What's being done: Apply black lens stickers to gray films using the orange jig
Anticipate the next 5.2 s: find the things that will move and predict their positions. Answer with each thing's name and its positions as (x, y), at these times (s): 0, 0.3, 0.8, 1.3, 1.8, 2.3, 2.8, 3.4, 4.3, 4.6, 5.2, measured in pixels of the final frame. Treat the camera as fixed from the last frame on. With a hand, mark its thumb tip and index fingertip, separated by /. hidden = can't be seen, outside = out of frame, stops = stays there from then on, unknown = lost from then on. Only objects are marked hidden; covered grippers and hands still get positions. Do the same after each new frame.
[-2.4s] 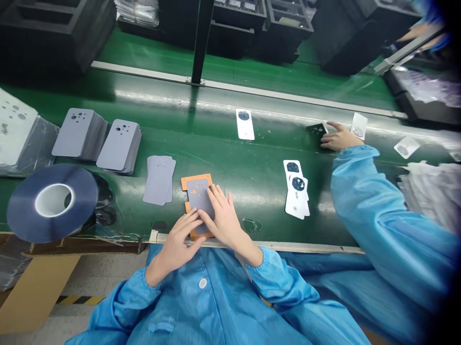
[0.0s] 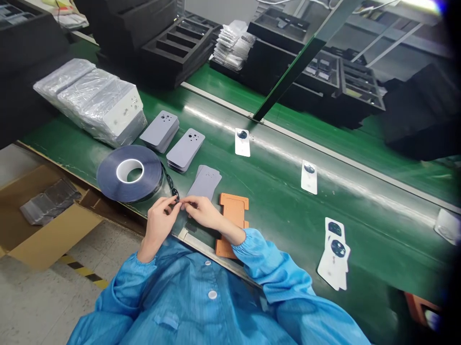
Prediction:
gray and white phone film: (205, 183) (205, 183) (205, 183) (205, 183) (205, 183) (205, 183) (205, 183) (201, 183) (250, 224) (251, 228) (245, 227)
round black lens sticker: (175, 195) (167, 194) (218, 211) (235, 209) (236, 208) (235, 209) (236, 209) (236, 209) hidden hidden hidden
left hand: (179, 203)/(178, 197) (165, 199)/(166, 199) (214, 208)/(210, 212) (224, 219)/(228, 210) (227, 220)/(231, 210) (226, 221)/(230, 210) (225, 222)/(229, 211) (197, 197)/(188, 187) (235, 234)/(223, 233) (232, 242)/(235, 227) (229, 242)/(230, 216)
right hand: (185, 205)/(175, 204) (188, 204)/(179, 200) (225, 209)/(220, 206) (243, 209)/(238, 205) (244, 210)/(240, 204) (243, 210)/(236, 203) (245, 208)/(236, 201) (252, 206)/(244, 201) (258, 217)/(256, 193) (257, 218)/(252, 201) (239, 218)/(235, 201)

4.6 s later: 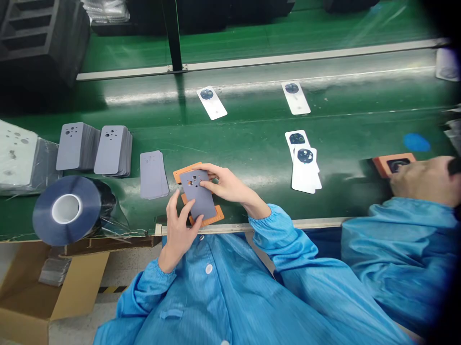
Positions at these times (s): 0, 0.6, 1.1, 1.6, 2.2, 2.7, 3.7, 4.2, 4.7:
gray and white phone film: (198, 196) (199, 197) (202, 193) (187, 195) (180, 148) (183, 113) (199, 110) stops
round black lens sticker: hidden hidden hidden (184, 178) (173, 137) (181, 103) (196, 101) stops
left hand: (199, 214)/(193, 201) (201, 214)/(187, 193) (199, 211)/(187, 188) (177, 195)/(172, 184) (135, 202)/(135, 194) (112, 234)/(110, 231) (131, 211)/(128, 204) (106, 218)/(104, 212) (116, 217)/(118, 212)
right hand: (201, 182)/(190, 169) (196, 189)/(186, 175) (204, 185)/(202, 176) (193, 203)/(186, 194) (177, 155)/(176, 147) (178, 121)/(179, 118) (143, 205)/(133, 206) (146, 211)/(126, 207) (147, 216)/(124, 213)

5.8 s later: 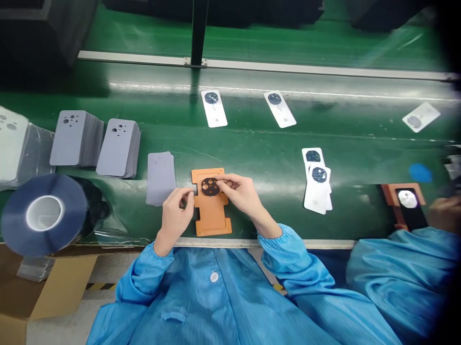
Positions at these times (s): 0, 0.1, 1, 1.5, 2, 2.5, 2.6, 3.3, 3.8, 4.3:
gray and white phone film: (161, 177) (161, 177) (161, 177) (161, 177) (161, 177) (161, 177) (161, 177) (157, 176) (152, 180) (203, 188)
left hand: (192, 194)/(194, 193) (193, 195)/(197, 191) (199, 197)/(203, 189) (199, 197)/(204, 188) (199, 198)/(205, 189) (200, 202)/(203, 192) (197, 202)/(199, 194) (156, 194)/(146, 188) (146, 195)/(137, 199) (201, 215)/(191, 212)
right hand: (217, 183)/(212, 180) (217, 182)/(212, 178) (217, 180)/(210, 177) (218, 180)/(210, 177) (218, 181)/(210, 177) (221, 180)/(216, 175) (223, 183)/(218, 176) (221, 183)/(224, 176) (228, 182)/(227, 174) (217, 188)/(218, 154)

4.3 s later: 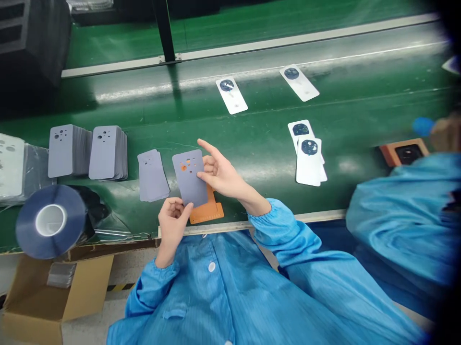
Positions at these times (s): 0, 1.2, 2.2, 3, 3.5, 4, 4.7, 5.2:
gray and white phone film: (190, 178) (198, 189) (195, 191) (169, 205) (135, 192) (161, 109) (70, 129) (70, 129)
round black lens sticker: hidden hidden hidden (167, 186) (128, 177) (156, 98) (57, 118) (57, 118)
left hand: (190, 204)/(181, 202) (205, 220)/(205, 203) (204, 219)/(205, 204) (178, 203)/(180, 203) (162, 199)/(166, 197) (101, 238)/(105, 235) (126, 220)/(135, 217) (107, 218)/(105, 214)
right hand: (197, 174)/(195, 142) (201, 186)/(193, 168) (192, 196)/(191, 174) (187, 229)/(180, 203) (186, 195)/(181, 177) (181, 115)/(182, 113) (130, 205)/(133, 201) (134, 216)/(120, 213)

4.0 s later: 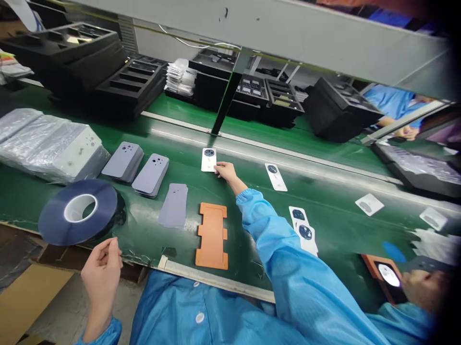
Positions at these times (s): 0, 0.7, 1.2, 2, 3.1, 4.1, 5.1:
gray and white phone film: (209, 160) (242, 164) stops
round black lens sticker: (209, 152) (244, 157) stops
round black lens sticker: hidden hidden (132, 213) (125, 228) (215, 218) stops
left hand: (117, 240)/(116, 239) (146, 232)/(150, 232) (127, 224)/(123, 218) (118, 233)/(121, 230) (200, 224)/(203, 223) (206, 227)/(209, 219) (206, 229)/(210, 220)
right hand: (214, 166)/(215, 165) (156, 220)/(156, 217) (150, 232)/(137, 223) (158, 246)/(138, 231) (222, 215)/(219, 213) stops

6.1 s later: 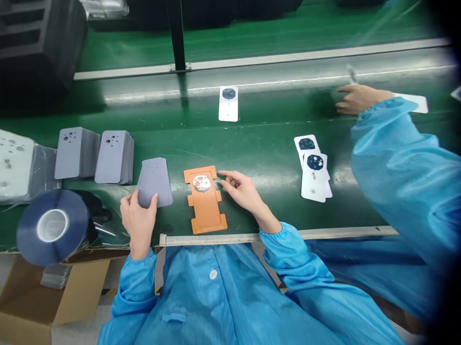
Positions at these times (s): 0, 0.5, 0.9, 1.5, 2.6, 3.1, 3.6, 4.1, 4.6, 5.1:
gray and white phone film: (150, 183) (143, 182) (151, 191) (160, 194) (178, 201) (204, 195) (205, 199) stops
left hand: (155, 196)/(140, 189) (144, 194)/(133, 195) (151, 206)/(135, 207) (159, 211)/(148, 200) (178, 217)/(167, 210) (199, 220)/(190, 202) (206, 230)/(208, 216) (207, 230)/(208, 217) (217, 220)/(203, 190) (216, 220)/(202, 189)
right hand: (223, 182)/(217, 174) (222, 184)/(215, 177) (205, 172)/(202, 171) (203, 172)/(202, 170) (196, 167)/(195, 166) (201, 182)/(195, 172) (205, 183)/(197, 173) (201, 192)/(196, 173) (201, 191)/(196, 175) (203, 197)/(197, 180)

